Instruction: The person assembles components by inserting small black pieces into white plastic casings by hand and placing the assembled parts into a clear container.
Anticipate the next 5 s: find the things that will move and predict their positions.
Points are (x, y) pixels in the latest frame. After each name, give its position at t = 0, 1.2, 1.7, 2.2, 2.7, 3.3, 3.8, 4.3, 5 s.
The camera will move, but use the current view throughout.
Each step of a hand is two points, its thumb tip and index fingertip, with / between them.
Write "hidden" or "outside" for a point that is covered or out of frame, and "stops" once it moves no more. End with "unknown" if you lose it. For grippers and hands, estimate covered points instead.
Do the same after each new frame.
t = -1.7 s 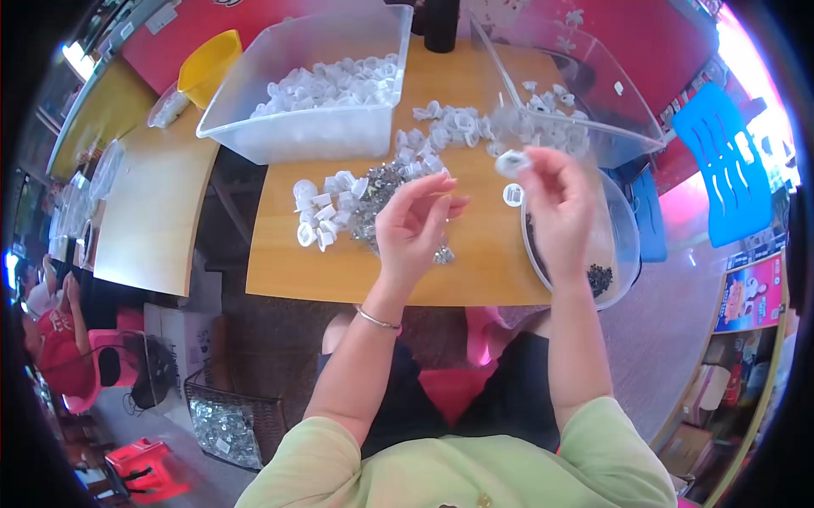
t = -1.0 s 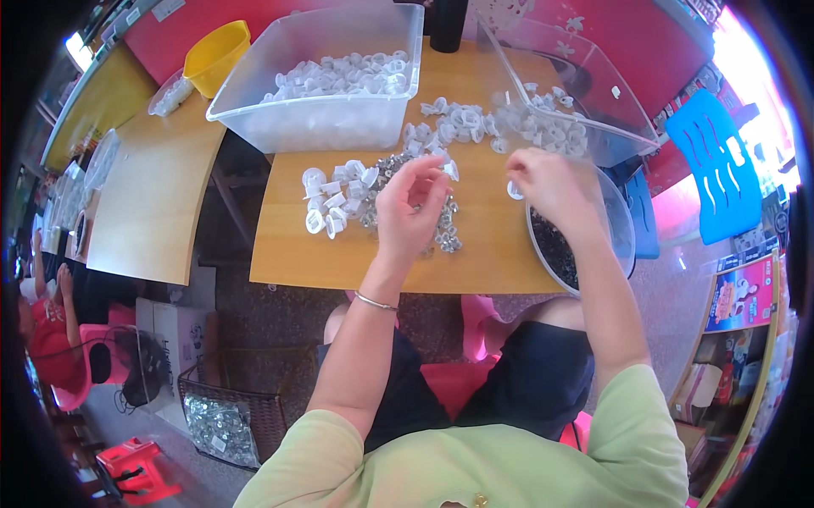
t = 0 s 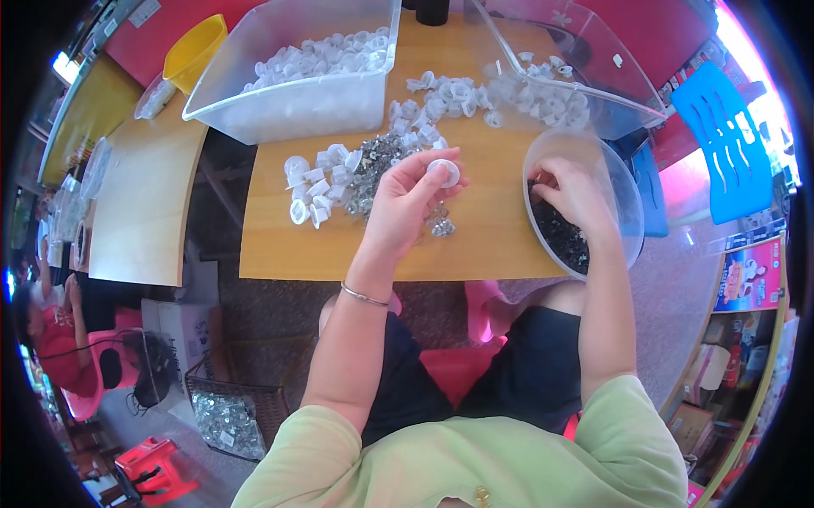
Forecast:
white plastic casing: (443, 174) (438, 164) (440, 165) (445, 170) (447, 170) (459, 178) stops
small black piece: hidden (478, 157) (473, 159) (478, 174) (474, 162) (461, 169) stops
left hand: (445, 161)/(457, 149) (415, 154)/(441, 139) (416, 154)/(441, 137) (423, 162)/(444, 143) (427, 159)/(444, 142) (443, 168)/(454, 158) (446, 170)/(454, 162) stops
right hand: (543, 185)/(542, 174) (482, 162)/(475, 140) (473, 167)/(472, 144) (472, 178)/(482, 164) (484, 165)/(480, 159) (468, 173)/(473, 162) stops

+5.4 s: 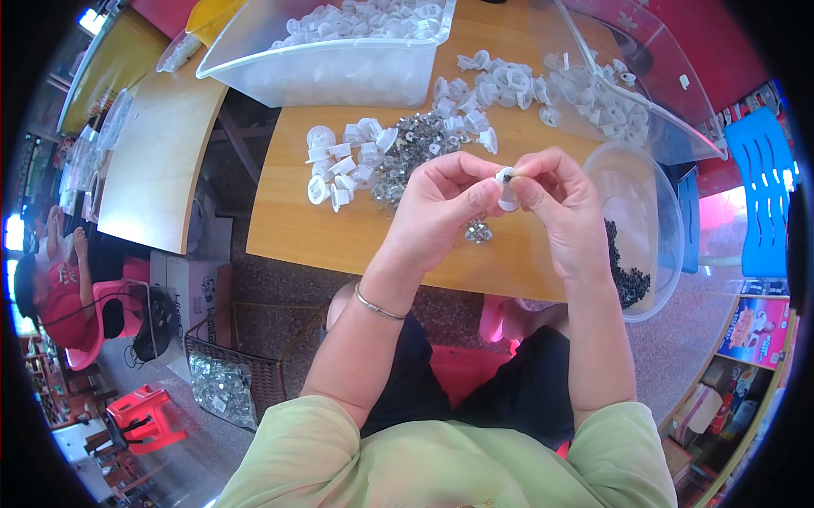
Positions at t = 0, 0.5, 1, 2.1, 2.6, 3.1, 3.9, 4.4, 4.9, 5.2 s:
white plastic casing: (506, 188) (508, 178) (508, 171) (516, 175) (513, 166) (506, 170) (517, 176) (518, 169) (528, 173) (509, 162)
small black piece: (507, 179) (507, 170) (504, 169) hidden hidden hidden hidden (516, 164) (526, 172) (504, 166)
left hand: (493, 178)/(502, 170) (499, 174)/(507, 157) (494, 172)/(500, 150) (502, 183)/(504, 176) (496, 179)/(502, 159) (493, 181)/(489, 173) (501, 183)/(500, 181) (502, 180)/(506, 157) (510, 187)/(519, 167) (496, 177)/(495, 147)
right hand: (520, 178)/(527, 174) (525, 170)/(530, 159) (515, 178)/(524, 156) (521, 183)/(533, 167) (522, 175)/(534, 156) (517, 179)/(537, 165) (525, 186)/(546, 182) (531, 166)/(541, 160) (532, 175)/(547, 166) (522, 172)/(539, 165)

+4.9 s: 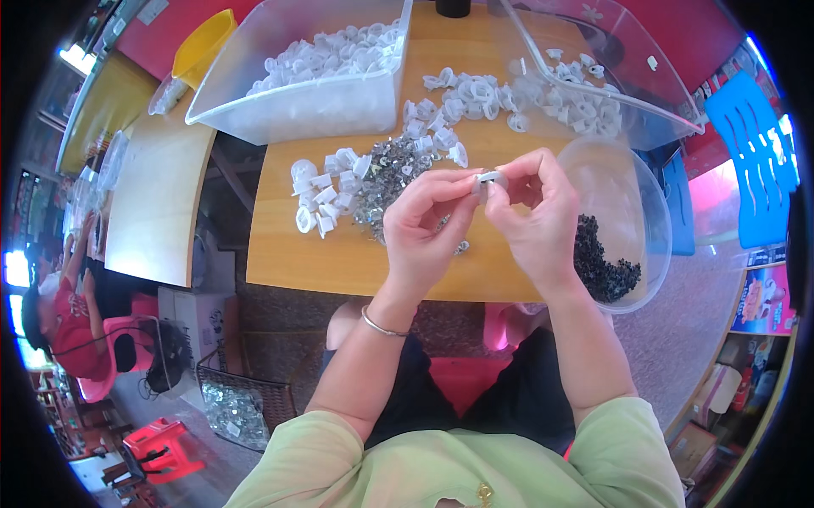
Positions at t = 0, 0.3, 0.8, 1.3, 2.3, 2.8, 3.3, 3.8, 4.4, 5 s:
white plastic casing: (490, 183) (468, 175) (573, 91) hidden hidden hidden hidden hidden hidden hidden
small black piece: (487, 182) (464, 179) hidden hidden hidden hidden hidden hidden hidden hidden
white plastic casing: (458, 154) (458, 154) (458, 154) (458, 154) (467, 165) (468, 196) (462, 203) (460, 207) (458, 199) (454, 188)
small black piece: hidden hidden hidden hidden hidden (506, 167) (505, 165) (503, 164) (498, 175) (490, 180)
left hand: (475, 198)/(479, 179) (459, 191)/(454, 163) unknown
right hand: (494, 184)/(506, 174) (482, 183)/(497, 174) (596, 101)/(601, 96) (606, 149)/(608, 148) (579, 198)/(585, 194) (517, 173)/(517, 155) (511, 171)/(510, 149) (513, 170)/(505, 148) (506, 184)/(512, 169) (500, 185)/(503, 172)

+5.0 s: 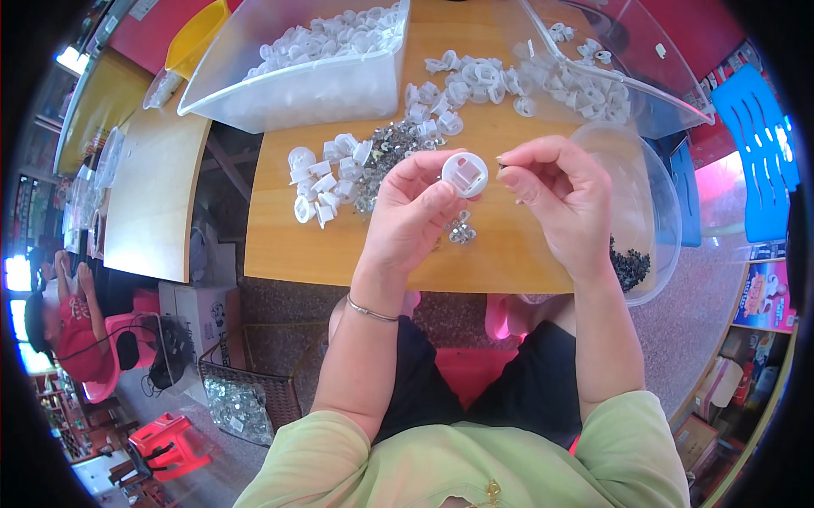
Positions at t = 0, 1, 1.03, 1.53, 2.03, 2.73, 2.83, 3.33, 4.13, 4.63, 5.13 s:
white plastic casing: (464, 174) (490, 166) (489, 165) (329, 132) hidden hidden hidden hidden hidden hidden hidden
small black piece: (502, 165) (594, 112) (595, 112) (583, 123) (552, 138) (554, 131) (551, 136) (506, 167) (501, 170) (507, 160) (497, 167)
white plastic casing: (450, 123) (450, 123) (450, 123) (450, 123) (461, 117) (479, 107) (494, 123) (487, 168) (481, 179) stops
left hand: (450, 183)/(459, 152) (488, 180)/(488, 160) (487, 179)/(486, 159) (342, 136)/(332, 126) (462, 133)/(466, 115) (477, 118)/(480, 108) (476, 120)/(482, 105) (464, 166)/(469, 148) (447, 163)/(477, 150) (442, 163)/(474, 150) (453, 165)/(476, 144)
right hand: (513, 172)/(516, 157) (602, 116)/(601, 107) (603, 118)/(603, 108) (591, 132)/(594, 118) (563, 146)/(567, 133) (562, 143)/(565, 132) (559, 145)/(562, 134) (521, 170)/(528, 159) (514, 174)/(523, 163) (518, 169)/(524, 154) (512, 171)/(518, 158)

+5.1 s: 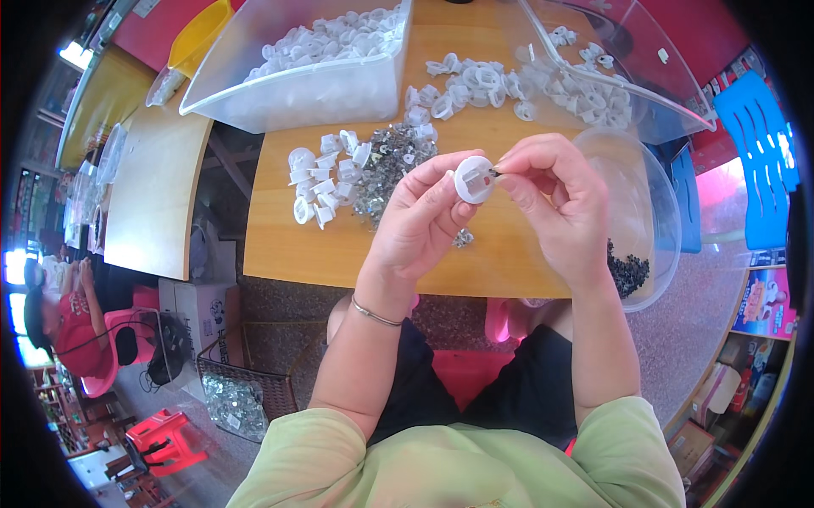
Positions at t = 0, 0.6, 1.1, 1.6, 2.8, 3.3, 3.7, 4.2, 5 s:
left hand: (450, 169)/(473, 149) (462, 179)/(482, 167) (464, 181)/(482, 173) (464, 177)/(480, 178) (469, 178)/(473, 162) (476, 185)/(474, 169) (478, 188)/(476, 177) (482, 186)/(475, 179) (474, 186)/(460, 176)
right hand: (508, 176)/(514, 163) (502, 183)/(506, 174) (502, 183)/(505, 175) (498, 182)/(505, 174) (494, 177)/(499, 157) (498, 177)/(503, 160) (497, 178)/(503, 161) (499, 177)/(504, 160) (501, 179)/(505, 169)

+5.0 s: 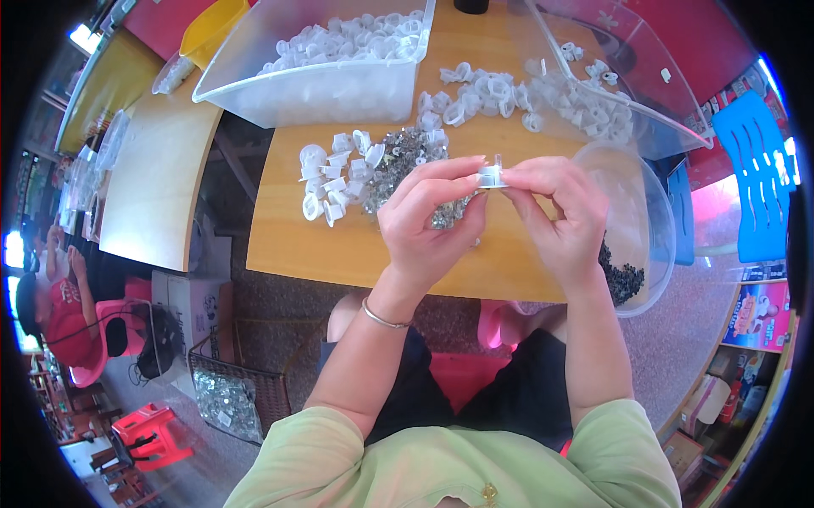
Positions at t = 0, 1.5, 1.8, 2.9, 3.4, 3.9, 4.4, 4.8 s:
white plastic casing: hidden hidden hidden (470, 126) (470, 126) (466, 151) (451, 147) (433, 138)
right hand: (513, 185)/(519, 176) (494, 120)/(479, 87) (496, 109)/(494, 89) (494, 130)/(485, 117) (488, 124)/(490, 108) (591, 188)/(592, 181) (603, 180)/(600, 172) (515, 141)/(509, 127)

